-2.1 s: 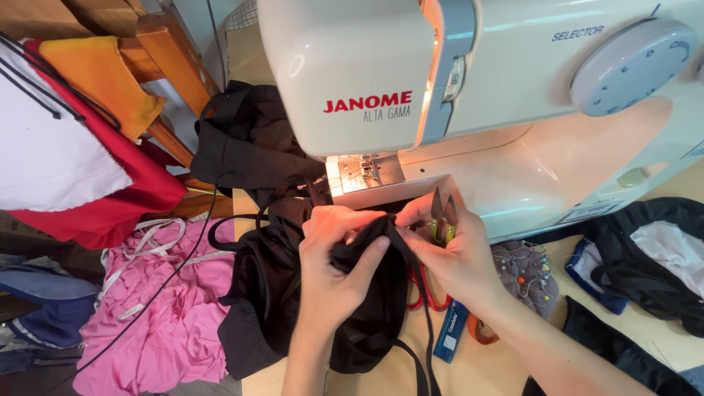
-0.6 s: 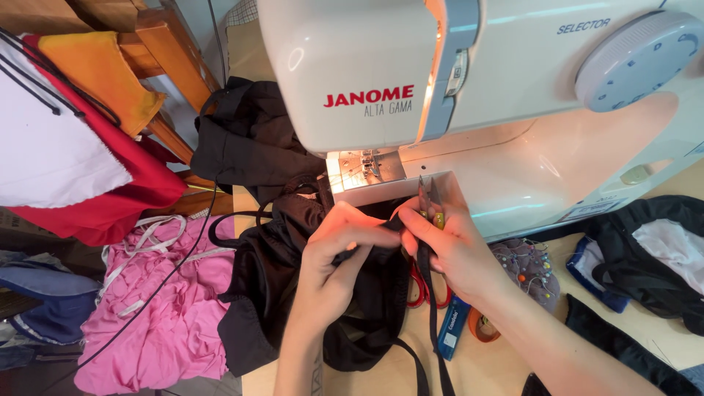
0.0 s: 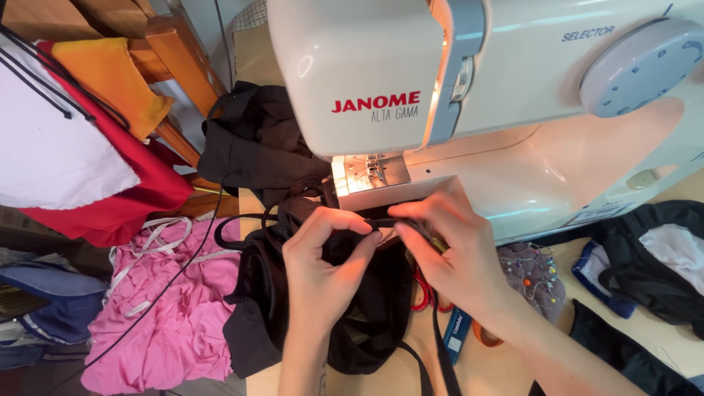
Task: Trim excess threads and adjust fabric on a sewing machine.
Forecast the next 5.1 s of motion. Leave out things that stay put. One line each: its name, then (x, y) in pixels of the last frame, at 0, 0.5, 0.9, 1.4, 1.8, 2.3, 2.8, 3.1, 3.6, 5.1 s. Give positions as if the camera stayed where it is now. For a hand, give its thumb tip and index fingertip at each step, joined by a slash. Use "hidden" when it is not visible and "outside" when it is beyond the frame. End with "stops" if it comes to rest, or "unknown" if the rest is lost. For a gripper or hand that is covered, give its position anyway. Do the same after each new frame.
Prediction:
black satin garment with straps: (319, 284) (321, 273) (318, 268) stops
yellow-handled thread snips: (431, 236) (416, 221) (426, 190) (431, 191) (432, 188) (441, 195) (437, 198) (431, 202) (430, 205) (426, 218)
left hand: (379, 231)/(367, 234) (370, 195)/(367, 181) (362, 188)/(362, 185) (350, 203)/(372, 187) (337, 203)/(368, 185) (372, 190)/(361, 192) (359, 190)/(366, 191) (370, 190)/(375, 186) (341, 212)/(375, 184) (357, 169)/(358, 157)
right hand: (401, 225)/(392, 212) (425, 216)/(384, 188) (409, 186)/(386, 175) (432, 187)/(388, 169) (422, 182)/(405, 175) (449, 200)/(403, 184) (452, 201)/(398, 183) (444, 203)/(398, 181) (446, 204)/(400, 179) (445, 211)/(380, 186)

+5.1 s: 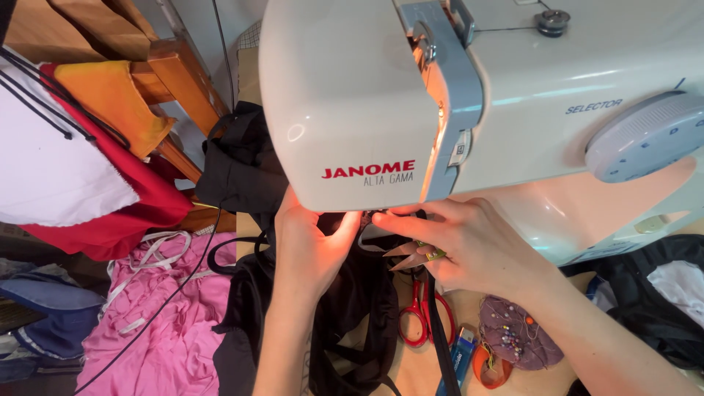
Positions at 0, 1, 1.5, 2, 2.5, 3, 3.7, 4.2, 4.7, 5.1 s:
yellow-handled thread snips: (425, 254) (427, 251) (434, 241) (456, 220) (476, 209) (452, 209) (436, 216) (441, 213) (436, 252) (426, 245)
left hand: (355, 203)/(356, 190) (341, 207)/(347, 187) (347, 218)/(356, 197) (365, 231)/(362, 210) (334, 247)/(367, 221) (339, 242)/(367, 222) (340, 239)/(365, 220) (334, 238)/(369, 219) (339, 238)/(371, 220) (348, 234)/(367, 228)
right hand: (445, 247)/(378, 221) (446, 250)/(382, 224) (448, 247)/(402, 221) (448, 216)/(435, 216) (469, 178)/(466, 228) (418, 193)/(441, 259) (409, 207)/(422, 202) (420, 200)/(430, 226) (409, 217)/(408, 222) (448, 237)/(413, 207)

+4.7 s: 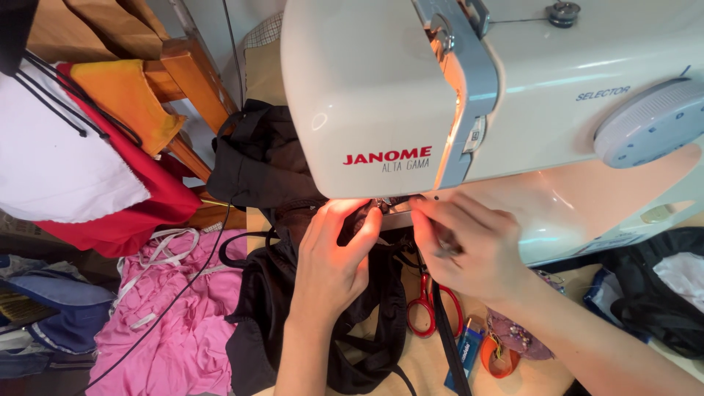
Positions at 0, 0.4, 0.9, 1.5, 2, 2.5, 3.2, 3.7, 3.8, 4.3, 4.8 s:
yellow-handled thread snips: (444, 242) (434, 235) (431, 249) (428, 263) (429, 261) (428, 259) (426, 260) (442, 278) (435, 280) (448, 296) (453, 303)
left hand: (349, 230)/(380, 211) (358, 225)/(377, 219) (357, 232)/(373, 213) (368, 236)/(375, 218) (368, 242)/(375, 215) (365, 241)/(376, 219) (367, 257)/(375, 211) (359, 256)/(374, 210) (360, 254)/(372, 209) stops
right hand: (418, 208)/(417, 213) (456, 228)/(422, 199) (470, 227)/(418, 198) (462, 272)/(430, 201) (456, 266)/(431, 199) (448, 263)/(430, 196) (451, 264)/(431, 192) (459, 267)/(445, 219) (442, 259)/(434, 211) (470, 295)/(454, 258) (476, 303)/(458, 256)

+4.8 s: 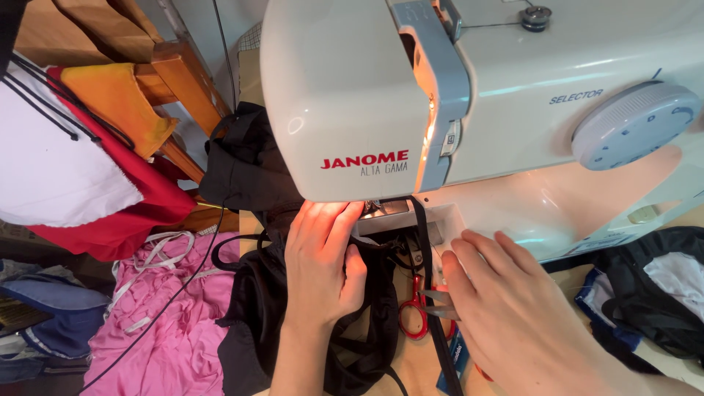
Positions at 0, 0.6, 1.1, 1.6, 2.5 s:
yellow-handled thread snips: (444, 305) (473, 277) (509, 268) (613, 266) (656, 284)
left hand: (348, 252)/(361, 207) (350, 246)/(359, 208) (349, 245)/(358, 208) (365, 226)/(360, 205) (358, 229)/(362, 207)
right hand: (467, 304)/(449, 258) (493, 293)/(491, 245) (503, 269)/(535, 270) (602, 225)/(572, 231) (663, 245)/(626, 239)

